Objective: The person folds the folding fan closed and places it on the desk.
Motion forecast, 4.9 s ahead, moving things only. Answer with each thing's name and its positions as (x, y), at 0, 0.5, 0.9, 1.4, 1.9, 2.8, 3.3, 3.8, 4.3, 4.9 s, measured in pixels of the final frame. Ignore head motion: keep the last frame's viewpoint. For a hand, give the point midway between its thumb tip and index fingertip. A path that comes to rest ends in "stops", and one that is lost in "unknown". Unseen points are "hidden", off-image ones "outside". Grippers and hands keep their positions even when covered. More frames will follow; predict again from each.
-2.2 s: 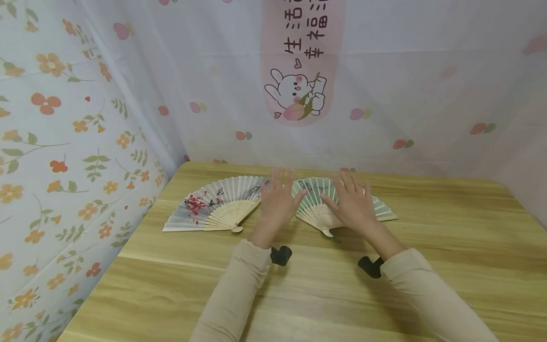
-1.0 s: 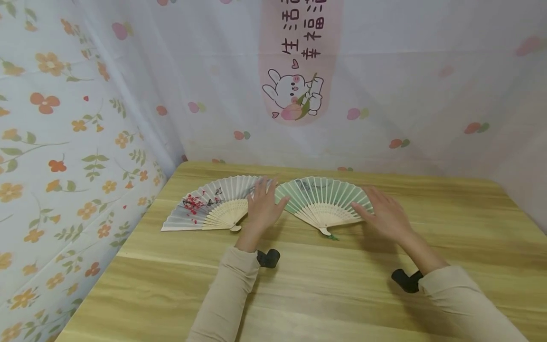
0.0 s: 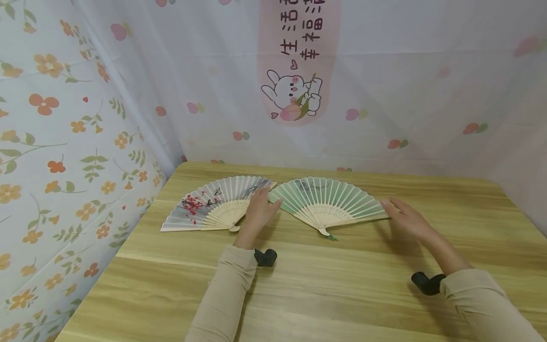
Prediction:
green folding fan: (324, 202) (324, 202) (324, 202) (325, 203) (325, 203) (327, 206) (329, 207) stops
left hand: (278, 193) (281, 196) (280, 198) (278, 199) (278, 201) stops
right hand: (391, 200) (396, 207) (395, 213) (394, 215) (394, 216) (396, 219) (397, 220) stops

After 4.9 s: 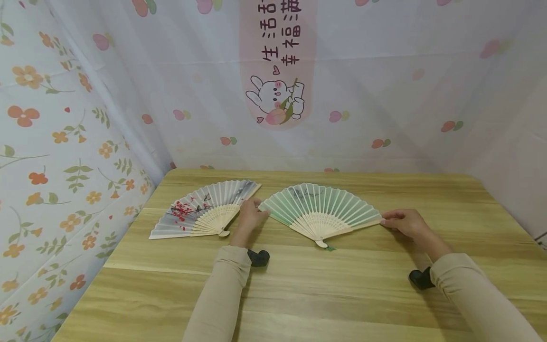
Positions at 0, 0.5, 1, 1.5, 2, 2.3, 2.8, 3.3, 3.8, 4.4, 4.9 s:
green folding fan: (318, 211) (320, 212) (322, 216) (324, 222) (325, 222) (324, 222) (323, 222) (322, 223) stops
left hand: (268, 207) (268, 210) (267, 215) (267, 221) (267, 221) (267, 221) stops
right hand: (385, 220) (388, 223) (392, 228) (396, 233) (400, 237) (398, 236) (392, 233) stops

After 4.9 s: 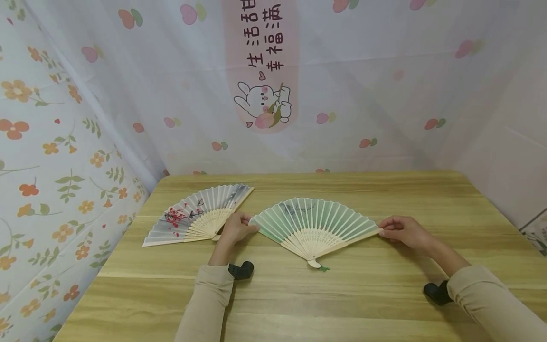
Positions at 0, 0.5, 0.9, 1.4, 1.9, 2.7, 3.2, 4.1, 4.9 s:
green folding fan: (312, 227) (311, 226) (312, 222) (312, 212) (312, 203) (311, 193) (310, 194) (312, 196) (310, 200)
left hand: (257, 226) (255, 225) (256, 223) (255, 215) (254, 207) (248, 202) (248, 197) (248, 199) (248, 201)
right hand: (383, 230) (384, 226) (385, 222) (388, 218) (389, 215) (393, 207) (393, 204) (395, 199) (393, 199)

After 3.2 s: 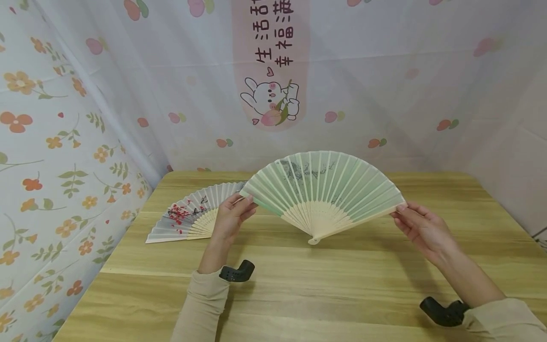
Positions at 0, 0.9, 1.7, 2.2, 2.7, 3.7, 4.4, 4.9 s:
green folding fan: (318, 195) (320, 197) (319, 201) (319, 205) (321, 208) (323, 214) (324, 220) (325, 223)
left hand: (254, 196) (254, 199) (254, 201) (259, 201) (263, 200) (273, 201) (281, 201) (285, 202)
right hand: (404, 208) (407, 203) (405, 203) (401, 202) (400, 202) (394, 202) (390, 203) (387, 204)

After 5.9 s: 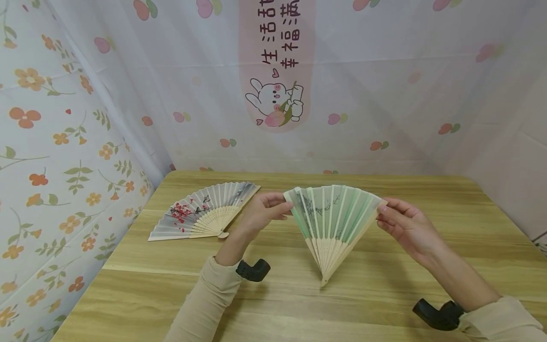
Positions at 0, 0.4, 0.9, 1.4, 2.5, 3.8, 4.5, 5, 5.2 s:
green folding fan: (329, 228) (328, 231) (329, 234) (329, 236) (329, 242) (328, 242) stops
left hand: (295, 205) (299, 205) (303, 207) (306, 209) (315, 210) (321, 210) (323, 215) stops
right hand: (383, 209) (379, 210) (376, 211) (372, 213) (362, 215) (353, 212) stops

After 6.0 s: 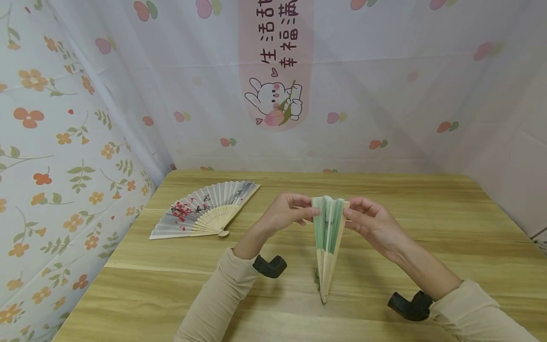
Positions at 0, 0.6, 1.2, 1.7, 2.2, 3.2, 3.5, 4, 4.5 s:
green folding fan: (327, 242) (327, 246) (326, 249) (325, 252) (327, 253) (326, 246) (326, 244) (325, 239) (325, 233)
left hand: (321, 211) (325, 212) (322, 216) (323, 217) (324, 219) (326, 213) (326, 208) (326, 197) (326, 191)
right hand: (350, 211) (347, 214) (341, 214) (342, 218) (338, 220) (341, 209) (340, 201) (338, 194) (336, 190)

